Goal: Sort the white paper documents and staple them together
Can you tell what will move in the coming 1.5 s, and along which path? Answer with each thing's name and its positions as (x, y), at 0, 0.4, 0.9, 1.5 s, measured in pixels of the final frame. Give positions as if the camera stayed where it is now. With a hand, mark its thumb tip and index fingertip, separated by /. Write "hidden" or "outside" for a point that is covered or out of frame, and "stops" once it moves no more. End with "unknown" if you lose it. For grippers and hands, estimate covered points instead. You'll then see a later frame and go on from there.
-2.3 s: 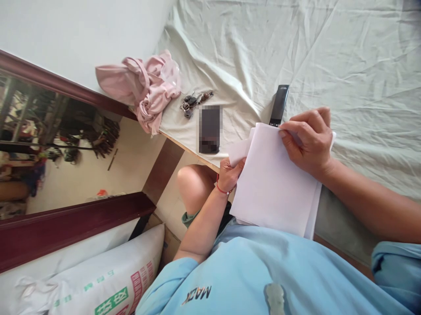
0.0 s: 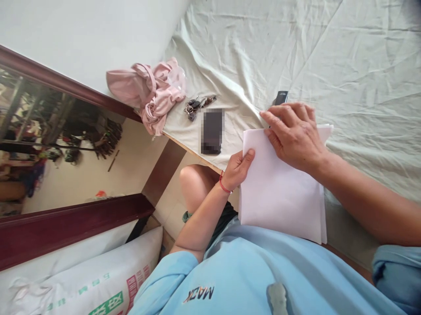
black stapler: (280, 100) (280, 100) (280, 100) (273, 119)
left hand: (254, 149)/(257, 160) (257, 153)/(258, 162) (262, 151)/(259, 161) (264, 149)/(263, 156)
right hand: (267, 131)/(258, 125) (267, 133)/(273, 143) (281, 88)/(282, 73) (262, 107)/(262, 97)

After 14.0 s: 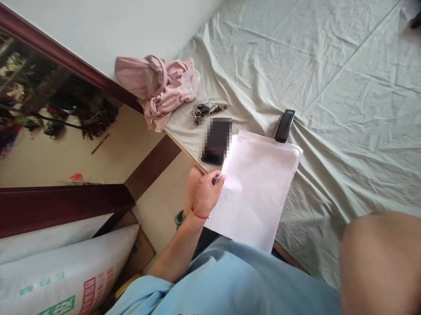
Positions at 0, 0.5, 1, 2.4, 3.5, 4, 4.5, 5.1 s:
stack of white papers: (253, 187) (252, 191) (254, 192) (271, 209) (277, 207) stops
left hand: (224, 176)/(224, 178) (218, 185)/(216, 175) (217, 194)/(219, 198) (220, 192)/(224, 186) (253, 161)/(251, 164) (251, 171)/(254, 162) (252, 172)/(255, 163) unknown

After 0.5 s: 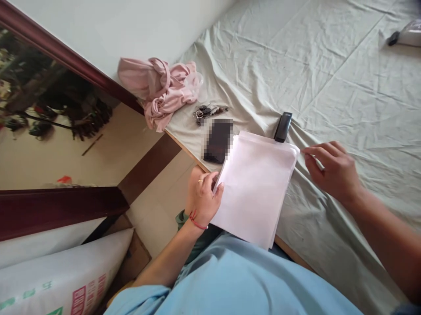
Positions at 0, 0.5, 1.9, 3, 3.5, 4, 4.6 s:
stack of white papers: (254, 187) (255, 189) (273, 203) (278, 202) stops
left hand: (221, 182)/(218, 173) (220, 190)/(221, 195) (224, 188)/(227, 183) (255, 159)/(253, 162) (252, 168)/(255, 160) (253, 169)/(256, 161) unknown
right hand: (308, 158)/(303, 155) (287, 151)/(284, 149) (291, 155)/(283, 157) (280, 152)/(271, 146) (275, 158)/(272, 152) (272, 161)/(275, 159) (283, 153)/(281, 155)

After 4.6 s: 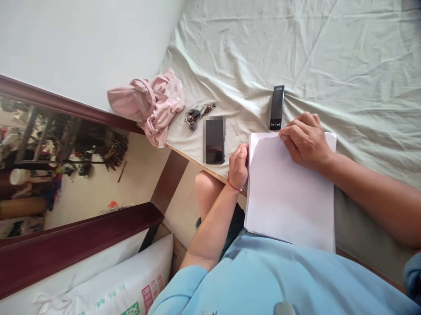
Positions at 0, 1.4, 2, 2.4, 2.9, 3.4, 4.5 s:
right hand: (281, 135)/(281, 138) (277, 137)/(268, 136) (277, 138)/(268, 137) (275, 138)/(270, 134) (277, 138)/(273, 139) (276, 141)/(272, 142) (275, 139)/(264, 134)

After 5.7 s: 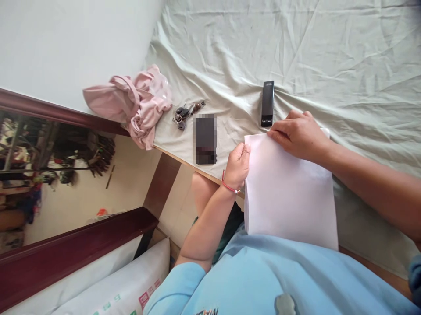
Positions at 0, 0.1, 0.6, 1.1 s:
stack of white papers: (289, 188) (290, 188) (297, 173) (294, 174)
left hand: (253, 140)/(249, 156) (255, 140)/(250, 156) (258, 136)/(258, 147) (256, 136)/(255, 146)
right hand: (270, 133)/(272, 138) (273, 129)/(276, 137) (282, 113)/(287, 119) (262, 79)/(265, 65)

